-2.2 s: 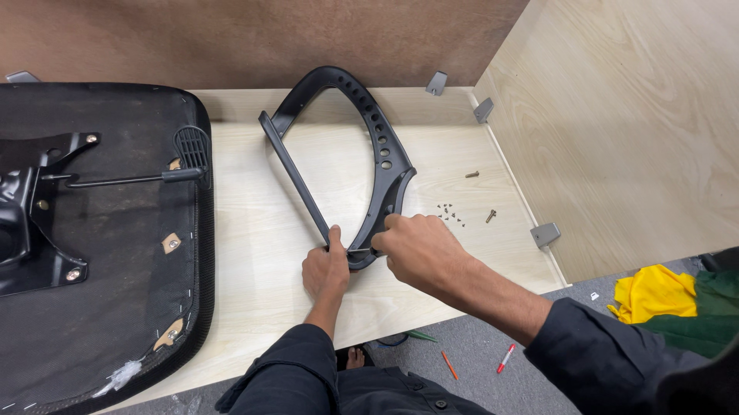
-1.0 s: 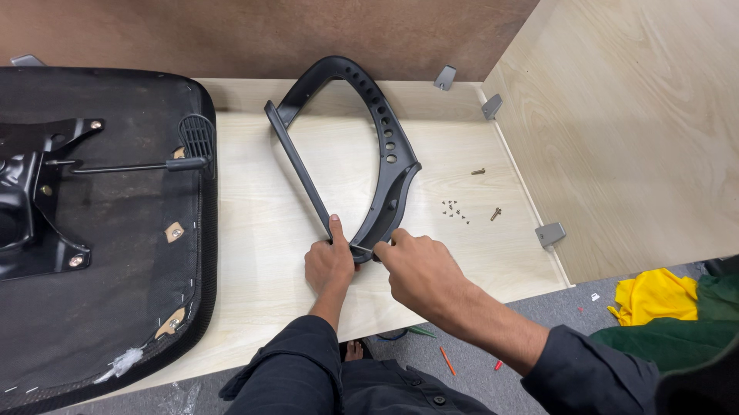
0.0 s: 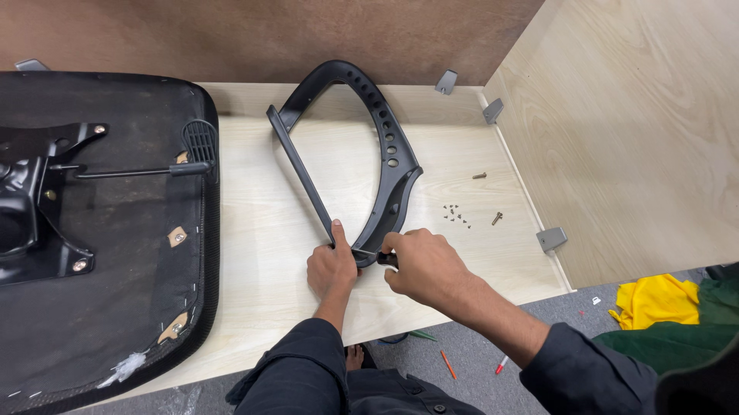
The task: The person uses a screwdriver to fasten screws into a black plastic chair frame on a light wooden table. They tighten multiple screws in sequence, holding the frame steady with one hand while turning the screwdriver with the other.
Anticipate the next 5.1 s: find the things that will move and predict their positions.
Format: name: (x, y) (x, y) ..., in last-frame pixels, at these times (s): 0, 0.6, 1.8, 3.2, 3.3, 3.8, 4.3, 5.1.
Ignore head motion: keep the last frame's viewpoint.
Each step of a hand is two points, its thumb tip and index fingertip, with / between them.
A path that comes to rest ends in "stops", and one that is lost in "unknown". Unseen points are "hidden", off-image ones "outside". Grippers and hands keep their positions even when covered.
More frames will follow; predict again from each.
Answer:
right hand: (398, 273)/(394, 254) (395, 283)/(395, 274) (392, 267)/(393, 270) (398, 255)/(400, 247) (399, 253)/(404, 247) (404, 254)/(393, 241) (388, 253)/(392, 256) (396, 248)/(399, 252)

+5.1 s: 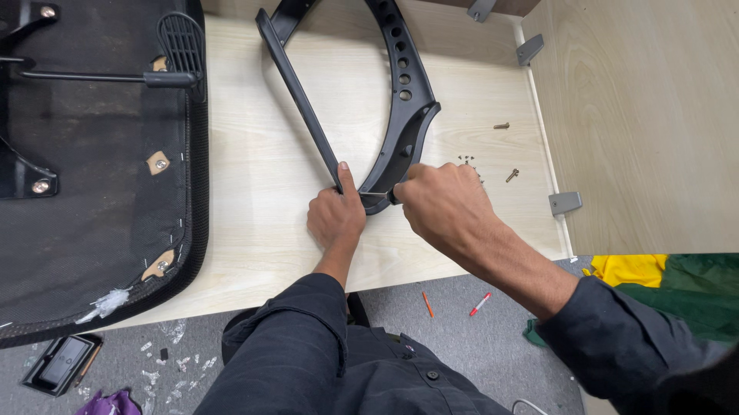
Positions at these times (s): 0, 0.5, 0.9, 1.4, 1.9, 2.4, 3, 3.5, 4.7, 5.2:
black plastic chair armrest frame: (408, 108) (408, 110) (408, 110) (407, 110) (406, 110) (408, 116) (422, 124) (418, 130) (411, 124) (411, 124)
black-handled screwdriver: (394, 196) (395, 199) (396, 198) (392, 198) (395, 201) (425, 201) (488, 207) (481, 211) (444, 198) (439, 197)
small dark screw: hidden hidden hidden hidden hidden hidden hidden (466, 174) (400, 146) (399, 149)
left hand: (346, 165)/(355, 210) (348, 166)/(355, 211) (346, 166)/(354, 212) (347, 165)/(353, 208) (346, 164)/(353, 210) (353, 190)/(345, 215) (393, 183)/(378, 201) (398, 189)/(392, 193) (390, 136)/(395, 139) (393, 142)/(400, 144)
right hand: (411, 195)/(413, 200) (399, 202)/(398, 189) (419, 213)/(403, 187) (408, 201)/(407, 201) (412, 213)/(405, 198) (434, 219)/(437, 205) (490, 225)/(498, 208) (482, 228)/(489, 214) (451, 218)/(454, 198) (444, 221)/(451, 197)

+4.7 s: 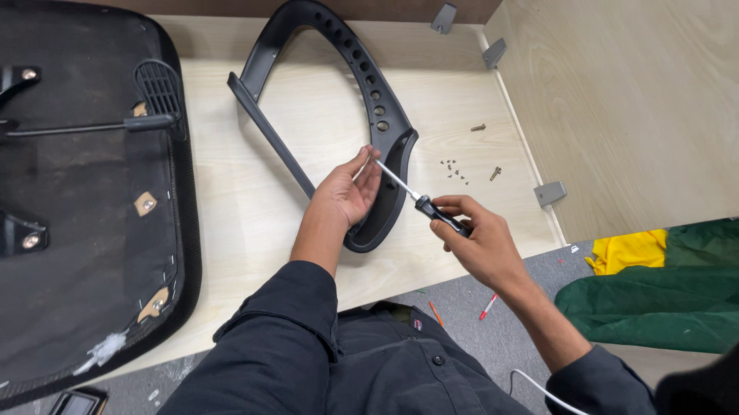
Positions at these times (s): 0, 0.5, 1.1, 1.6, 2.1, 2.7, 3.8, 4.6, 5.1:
black-handled screwdriver: (425, 205) (420, 206) (416, 208) (415, 214) (415, 215) (432, 187) (406, 196) (402, 187) (397, 176)
small dark screw: (375, 159) (375, 162) (373, 169) (374, 172) (375, 174) (383, 159) (371, 187) stops
left hand: (366, 149)/(371, 151) (370, 155)/(377, 155) (371, 163)/(377, 162) (371, 165)/(380, 166) (375, 168)/(384, 171) (362, 161)/(376, 180) (366, 191)/(368, 183) stops
right hand: (434, 225)/(435, 204) (427, 228)/(432, 204) (423, 226)/(425, 210) (421, 233)/(423, 214) (421, 236)/(424, 217) (444, 205)/(453, 186) (422, 213)/(418, 193) (426, 205)/(414, 177) (409, 173)/(414, 167)

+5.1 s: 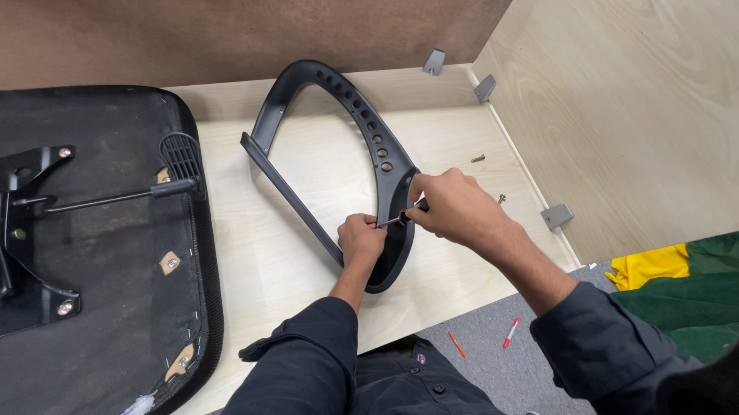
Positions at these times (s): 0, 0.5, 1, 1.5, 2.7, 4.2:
right hand: (418, 213)/(422, 205) (429, 222)/(417, 204) (420, 224)/(416, 213) (411, 221)/(426, 199) (421, 225)/(416, 219) (418, 231)/(413, 214)

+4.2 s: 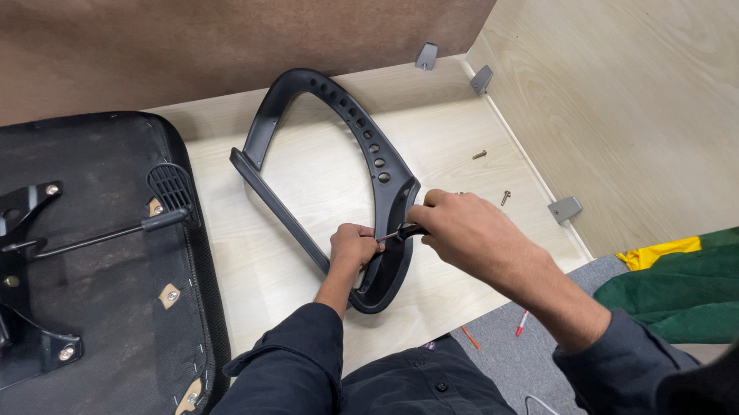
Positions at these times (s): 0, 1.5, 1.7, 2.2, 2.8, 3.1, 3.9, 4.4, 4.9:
right hand: (422, 243)/(416, 225) (440, 229)/(416, 226) (427, 240)/(421, 235) (445, 237)/(423, 224) (422, 240)/(430, 226) (426, 243)/(423, 227) (433, 237)/(430, 228) (435, 249)/(433, 225) (416, 243)/(438, 238)

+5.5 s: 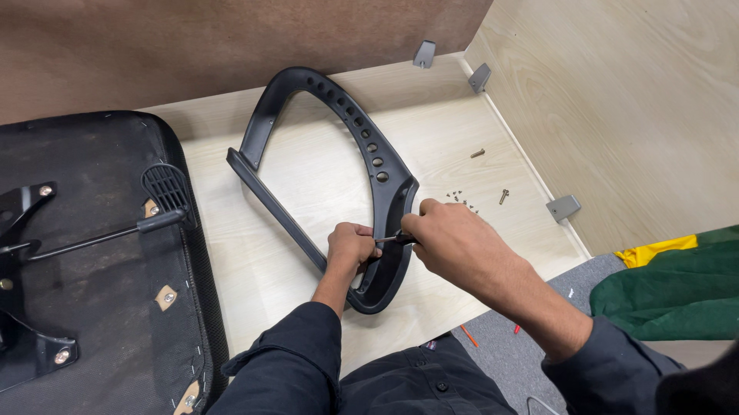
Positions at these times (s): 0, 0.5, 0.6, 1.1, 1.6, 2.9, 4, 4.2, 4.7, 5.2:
right hand: (417, 238)/(415, 233) (437, 256)/(420, 221) (433, 247)/(422, 220) (417, 245)/(433, 232) (414, 243)/(421, 234) (440, 242)/(432, 222) (418, 247)/(422, 238) (428, 246)/(431, 238) (424, 246)/(423, 237) (431, 251)/(421, 216)

